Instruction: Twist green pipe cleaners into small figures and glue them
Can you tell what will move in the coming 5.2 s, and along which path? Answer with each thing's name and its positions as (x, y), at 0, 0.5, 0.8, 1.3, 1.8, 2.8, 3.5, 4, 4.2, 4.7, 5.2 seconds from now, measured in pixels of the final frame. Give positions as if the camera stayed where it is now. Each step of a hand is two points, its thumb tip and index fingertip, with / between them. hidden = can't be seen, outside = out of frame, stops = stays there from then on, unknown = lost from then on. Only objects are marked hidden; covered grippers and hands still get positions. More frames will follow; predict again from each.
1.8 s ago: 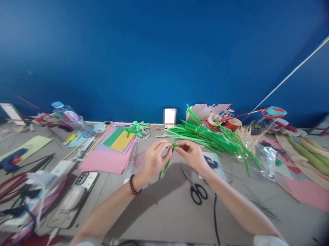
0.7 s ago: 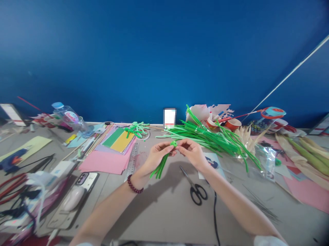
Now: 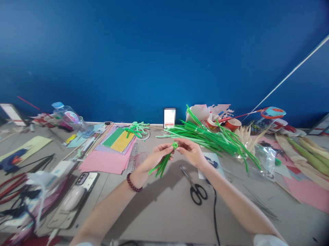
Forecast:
green pipe cleaner figure with coiled head: (168, 156) (169, 155) (173, 146) (168, 155) (165, 153) (173, 149) (169, 148) (167, 156) stops
left hand: (175, 148)/(177, 147) (173, 147)/(174, 142) (174, 147)/(171, 142) (175, 148)/(175, 143) (170, 143)/(172, 144) (174, 148)/(175, 148) (173, 149)/(175, 144) (173, 146)/(173, 142) (172, 145)/(172, 145) (173, 146)/(175, 146) (172, 145)/(173, 148)
right hand: (176, 148)/(174, 142) (179, 145)/(175, 139) (178, 148)/(175, 147) (181, 146)/(179, 145) (181, 146)/(178, 145) (179, 152)/(176, 155) (177, 149)/(176, 152) (180, 148)/(178, 150) (179, 147)/(178, 149) stops

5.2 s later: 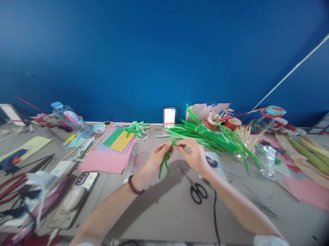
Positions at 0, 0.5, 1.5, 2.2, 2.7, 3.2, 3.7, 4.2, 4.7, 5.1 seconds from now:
green pipe cleaner figure with coiled head: (168, 154) (168, 154) (169, 151) (173, 152) (174, 148) (173, 146) (173, 152) stops
left hand: (172, 145)/(173, 147) (172, 143)/(174, 149) (174, 146)/(175, 152) (173, 145)/(171, 159) (176, 148)/(177, 150) (174, 148)/(177, 148) (174, 147)/(176, 156) (178, 152)/(177, 143) (176, 153)/(174, 149) (178, 152)/(176, 147)

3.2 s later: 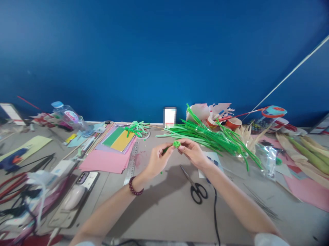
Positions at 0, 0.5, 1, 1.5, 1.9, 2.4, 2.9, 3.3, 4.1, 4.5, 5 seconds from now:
green pipe cleaner figure with coiled head: (173, 146) (173, 152) (174, 150) (173, 152) (174, 152) (170, 155) (170, 156) (169, 154) (173, 149) (173, 148) (172, 155)
left hand: (174, 148)/(177, 148) (174, 147)/(176, 156) (178, 152)/(178, 143) (177, 153)/(174, 149) (178, 152)/(177, 147) (176, 149)/(174, 146) (176, 149)/(177, 149) (176, 146)/(176, 150) (176, 147)/(177, 151) (176, 147)/(174, 157) (175, 147)/(177, 157)

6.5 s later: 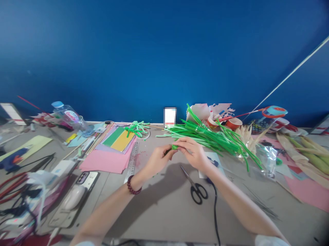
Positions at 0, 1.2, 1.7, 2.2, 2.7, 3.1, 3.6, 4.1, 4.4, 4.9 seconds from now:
green pipe cleaner figure with coiled head: (173, 148) (171, 148) (169, 158) (170, 158) (170, 160) (170, 159) (174, 154) (173, 155) (169, 158) (172, 159)
left hand: (175, 150)/(171, 159) (175, 150)/(176, 144) (176, 150)/(176, 144) (176, 150)/(176, 146) (176, 149)/(172, 149) (174, 148)/(171, 149) (173, 153)/(172, 149) (173, 156)/(175, 148) (175, 151)/(176, 142) (176, 152)/(176, 142)
right hand: (180, 147)/(173, 145) (178, 148)/(179, 149) (181, 147)/(179, 149) (178, 150)/(179, 147) (179, 150)/(179, 149) (180, 147)/(179, 146) (181, 156)/(178, 148) (181, 156)/(177, 150) (179, 152)/(172, 147) (180, 149)/(174, 146)

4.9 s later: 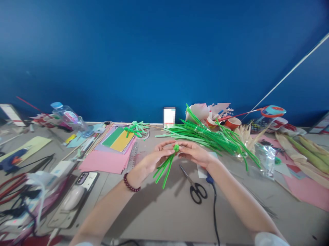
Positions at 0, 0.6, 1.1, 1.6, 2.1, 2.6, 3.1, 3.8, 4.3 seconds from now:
green pipe cleaner figure with coiled head: (171, 159) (172, 147) (172, 149) (174, 147) (172, 151) (174, 146) (174, 147) (169, 146) (169, 154)
left hand: (175, 152)/(176, 142) (176, 149)/(177, 144) (175, 149)/(173, 145) (174, 150)/(173, 149) (176, 150)/(174, 144) (176, 150)/(175, 144) (175, 150)/(177, 139) (172, 150)/(173, 144) (173, 148)/(176, 145)
right hand: (179, 148)/(173, 145) (177, 147)/(172, 143) (177, 148)/(172, 144) (178, 149)/(173, 144) (179, 149)/(176, 143) (178, 149)/(176, 143) (179, 148)/(177, 143) (178, 149)/(182, 148) (180, 147)/(182, 145)

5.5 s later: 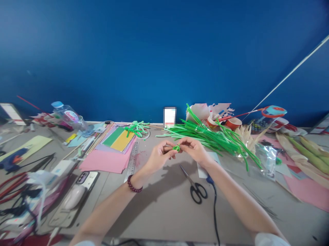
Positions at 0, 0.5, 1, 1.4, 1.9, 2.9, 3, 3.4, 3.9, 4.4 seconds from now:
green pipe cleaner figure with coiled head: (175, 148) (173, 154) (169, 158) (167, 155) (168, 156) (169, 158) (169, 157) (171, 152) (170, 157) (170, 157)
left hand: (178, 151)/(175, 148) (178, 153)/(175, 151) (177, 152)/(178, 149) (172, 145)/(173, 146) (171, 145)/(171, 147) (174, 147)/(176, 152) (176, 149)/(177, 152) (176, 148)/(175, 153) (178, 149)/(176, 155) (177, 150)/(176, 156)
right hand: (179, 145)/(178, 145) (178, 148)/(176, 149) (177, 147)/(175, 145) (180, 146)/(177, 144) (177, 150)/(173, 148) (176, 154)/(174, 148) (177, 153)/(174, 147) (179, 149)/(173, 142) (181, 150)/(174, 146) (179, 152)/(174, 150)

